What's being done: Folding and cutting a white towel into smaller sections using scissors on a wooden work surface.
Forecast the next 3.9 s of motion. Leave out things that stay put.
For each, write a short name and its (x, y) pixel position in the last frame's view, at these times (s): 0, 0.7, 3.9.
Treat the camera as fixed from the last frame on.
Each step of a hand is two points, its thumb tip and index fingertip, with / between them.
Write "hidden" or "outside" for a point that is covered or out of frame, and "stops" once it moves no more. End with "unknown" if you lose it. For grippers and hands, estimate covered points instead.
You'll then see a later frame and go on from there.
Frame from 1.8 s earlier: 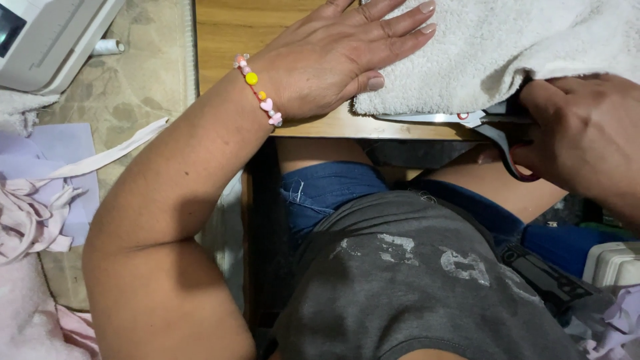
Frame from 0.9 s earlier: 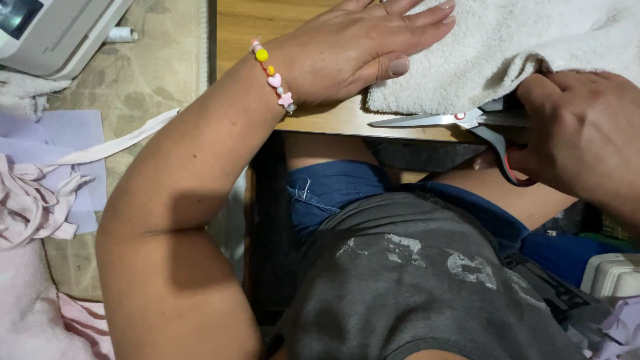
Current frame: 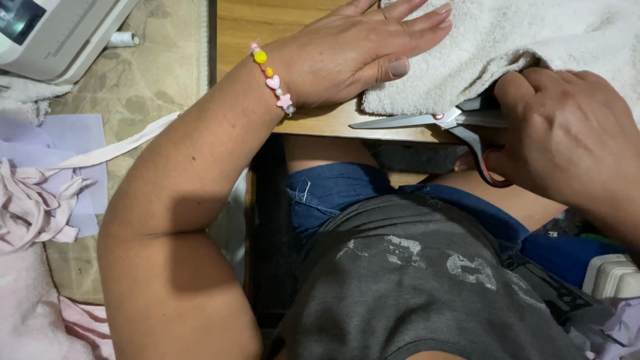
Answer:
red and black scissors: (450, 120) (434, 119) outside
large white towel: (500, 36) (500, 36) outside
left hand: (413, 67)/(448, 27) (415, 52)/(452, 24) outside
right hand: (497, 147)/(520, 112) (477, 152)/(506, 107) outside

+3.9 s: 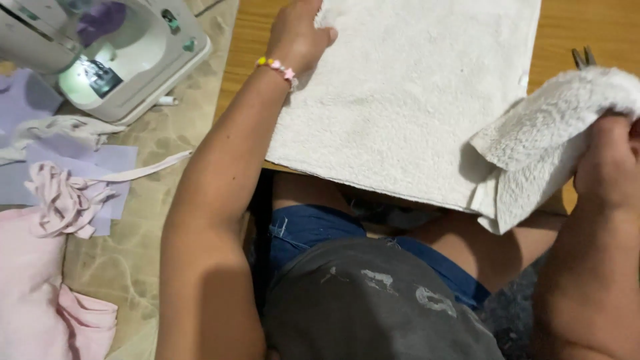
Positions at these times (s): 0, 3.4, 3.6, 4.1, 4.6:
large white towel: (410, 90) (332, 54) stops
narrow white towel strip: (540, 140) (511, 79) (498, 131) (478, 181) (474, 185)
left hand: (332, 31)/(327, 19) (450, 126)/(449, 138) (431, 86)/(465, 86) (460, 167)/(505, 124) (473, 145)/(521, 111)
right hand: (599, 128)/(589, 101) (619, 80)/(633, 87) (492, 244)/(469, 228) (499, 347)/outside (491, 339)/(455, 345)

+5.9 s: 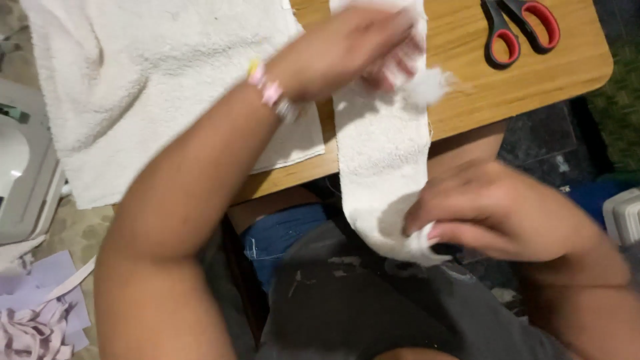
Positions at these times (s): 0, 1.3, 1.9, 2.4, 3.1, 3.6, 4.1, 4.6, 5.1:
narrow white towel strip: (382, 125) (382, 94) (390, 90) (383, 98) (381, 100) (381, 101) (376, 98) (374, 95) (375, 90)
left hand: (410, 14)/(420, 55) (362, 182)/(369, 192) unknown

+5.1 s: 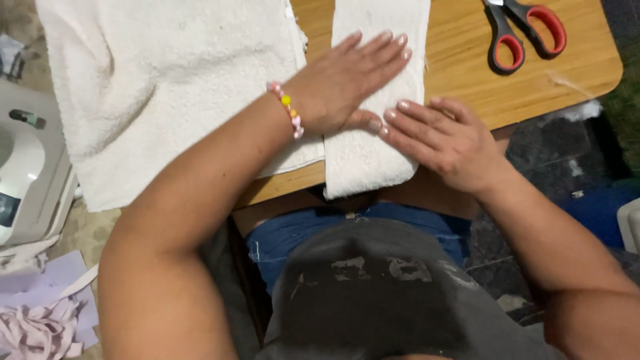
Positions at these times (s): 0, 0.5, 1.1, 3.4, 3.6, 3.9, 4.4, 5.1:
red and black scissors: (516, 22) (516, 22) (516, 22) (516, 22) outside outside (608, 66) (493, 191)
narrow white towel strip: (376, 95) (376, 117) (395, 51) (386, 46) (393, 51) (431, 48) (408, 42) (425, 59)
left hand: (385, 132)/(410, 61) (343, 126)/(369, 106) (357, 133)/(345, 91) (395, 100)/(377, 84) (440, 101)/(412, 12) (414, 113)/(452, 43) (442, 85)/(470, 16) (450, 104)/(480, 35)
right hand: (409, 135)/(381, 128) (392, 178)/(373, 165) (439, 27)/(447, 15) (501, 16)/(529, 0) (515, 28)/(522, 15) (527, 72)/(559, 33) (559, 139)/(591, 108) (520, 247)/(448, 205)

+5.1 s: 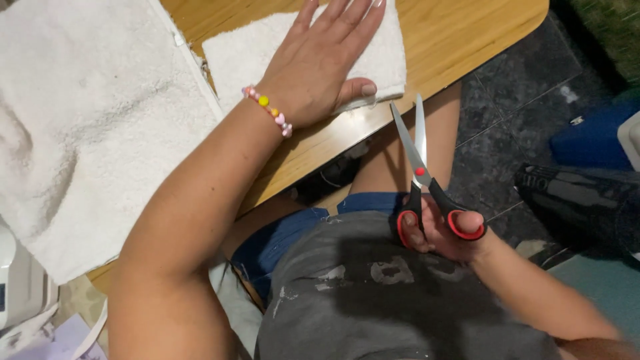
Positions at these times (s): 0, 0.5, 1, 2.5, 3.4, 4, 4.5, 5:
red and black scissors: (423, 178) (417, 147) (415, 148) (418, 120) (416, 99) (418, 98) (416, 94) (450, 85)
narrow white towel strip: (305, 62) (313, 87) stops
left hand: (376, 86)/(381, 6) (381, 115)/(388, 24) (382, 117)/(390, 23) (381, 137)/(396, 44) (383, 141)/(401, 51) (383, 142)/(402, 54) (383, 142)/(403, 56) (387, 135)/(401, 55)
right hand: (479, 220)/(408, 187) (472, 192)/(398, 202) (449, 194)/(402, 207) (458, 163)/(406, 183) (469, 135)/(402, 161) (470, 136)/(405, 159) (466, 131)/(410, 158) (499, 130)/(438, 148)

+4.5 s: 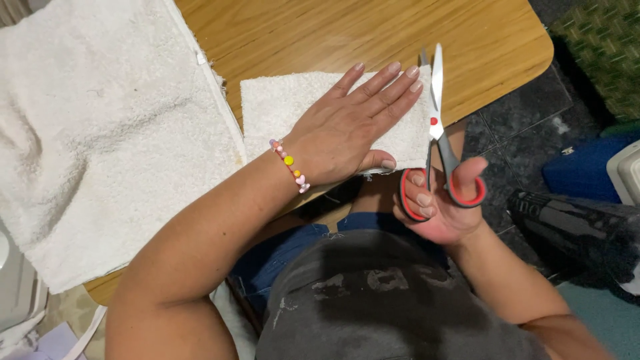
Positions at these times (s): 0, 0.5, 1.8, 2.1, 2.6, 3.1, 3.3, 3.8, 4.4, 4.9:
red and black scissors: (435, 128) (470, 121) (446, 164) (423, 154) (421, 152) (414, 151) (411, 149) (399, 152) (382, 152) (376, 154)
narrow white towel strip: (336, 122) (336, 122) (341, 98) stops
left hand: (393, 166)/(419, 88) (398, 160)/(417, 86) (373, 114)/(398, 61) (376, 113)/(400, 59) (384, 110)/(401, 53) (391, 106)/(403, 47) (393, 102)/(402, 47) (398, 99)/(403, 43) (401, 95)/(404, 42) (401, 93)/(404, 41)
right hand: (476, 162)/(421, 184) (508, 165)/(448, 177) (492, 193)/(495, 154) (473, 181)/(475, 137) (472, 172)/(478, 143) (472, 172)/(474, 146) (461, 173)/(463, 136) (450, 166)/(463, 148) (427, 164)/(443, 145) (425, 165)/(433, 149)

